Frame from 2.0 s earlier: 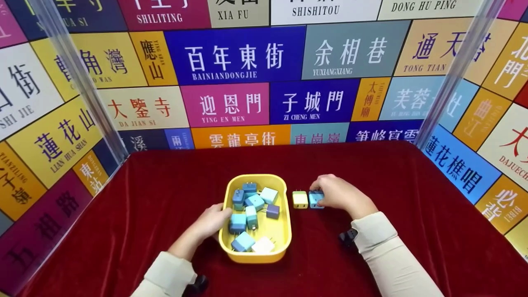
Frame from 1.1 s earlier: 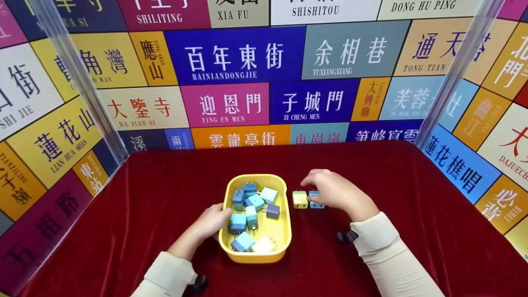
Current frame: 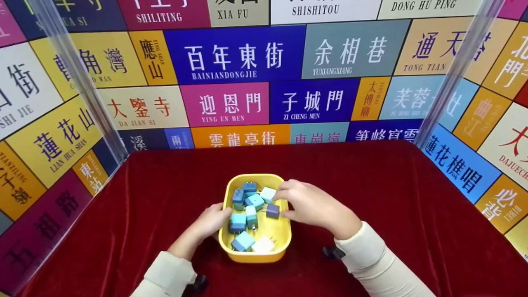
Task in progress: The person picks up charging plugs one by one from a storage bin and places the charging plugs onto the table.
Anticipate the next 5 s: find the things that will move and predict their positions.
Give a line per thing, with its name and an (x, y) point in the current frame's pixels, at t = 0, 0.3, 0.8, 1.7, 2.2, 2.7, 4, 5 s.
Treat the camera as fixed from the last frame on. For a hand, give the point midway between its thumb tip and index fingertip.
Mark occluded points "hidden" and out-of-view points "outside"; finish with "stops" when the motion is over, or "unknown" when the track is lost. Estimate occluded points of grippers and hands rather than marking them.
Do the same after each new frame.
white charging plug: (263, 246) (263, 246) (263, 246) (264, 240) (262, 240) (269, 236) (269, 233) (273, 218)
right hand: (281, 206) (276, 216) (270, 231) (277, 228) (272, 236) (278, 231) (276, 230) (275, 217)

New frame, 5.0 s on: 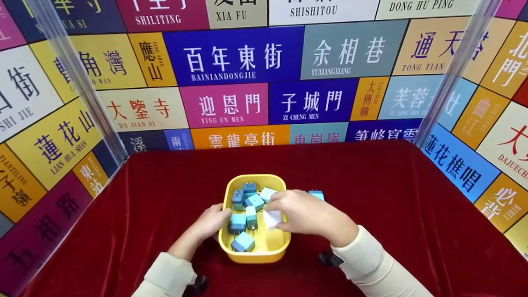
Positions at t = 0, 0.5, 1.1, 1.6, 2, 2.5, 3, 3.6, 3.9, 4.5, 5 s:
white charging plug: (272, 219) (279, 211) (290, 202) (304, 195) (315, 191) (323, 190) (329, 192) (334, 195) (335, 197) stops
right hand: (275, 218) (281, 210) (293, 200) (308, 193) (319, 190) (327, 189) (333, 190) (336, 193) stops

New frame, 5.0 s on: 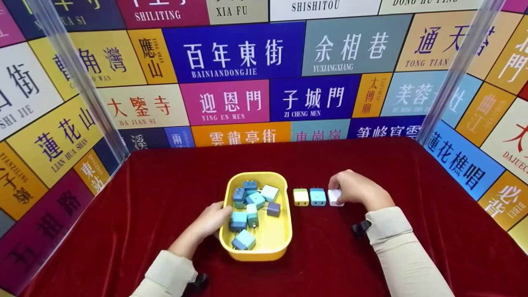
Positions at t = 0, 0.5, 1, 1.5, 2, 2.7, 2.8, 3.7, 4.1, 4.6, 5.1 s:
right hand: (341, 194) (339, 194) (340, 195) (339, 194) (336, 187) (321, 183) (319, 184) (303, 192) (296, 196) (286, 201) (278, 209)

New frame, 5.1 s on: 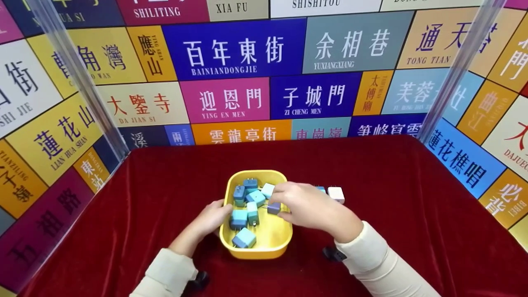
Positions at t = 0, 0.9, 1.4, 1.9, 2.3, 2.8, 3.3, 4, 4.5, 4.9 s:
teal and blue charging plug: (244, 238) (244, 238) (243, 240) (252, 239) (264, 237) (268, 231) stops
right hand: (278, 207) (257, 233) (248, 239) (257, 237) (267, 234) (272, 227) stops

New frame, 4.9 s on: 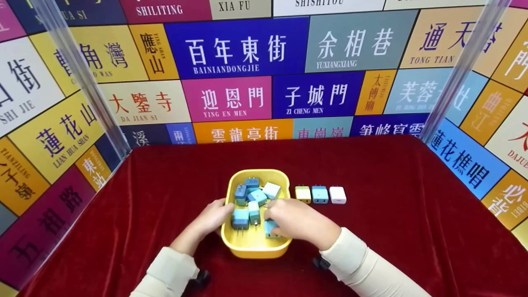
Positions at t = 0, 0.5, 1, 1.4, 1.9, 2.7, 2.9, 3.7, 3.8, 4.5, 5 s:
teal and blue charging plug: (271, 229) (270, 228) (271, 229) (271, 227) (272, 222) (283, 211) (287, 207) (305, 193) (309, 191) (324, 186) (329, 188)
right hand: (276, 225) (277, 225) (278, 225) (276, 223) (274, 220) (282, 209) (286, 205) (308, 190) (310, 189) (326, 184) (332, 186)

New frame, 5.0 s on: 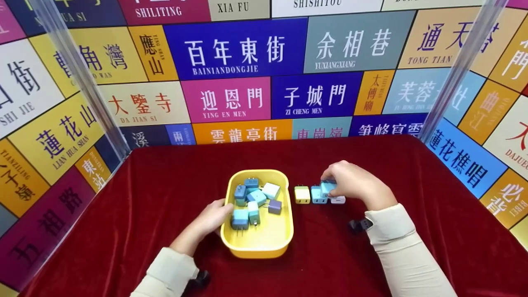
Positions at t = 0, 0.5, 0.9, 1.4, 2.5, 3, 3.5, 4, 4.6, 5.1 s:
teal and blue charging plug: (328, 188) (332, 189) (333, 189) (343, 190) (354, 193) (354, 194) (355, 194) (355, 194) (356, 198) (356, 198)
right hand: (331, 186) (334, 187) (336, 186) (346, 186) (357, 188) (357, 190) (358, 190) (358, 190) (348, 178) (323, 178)

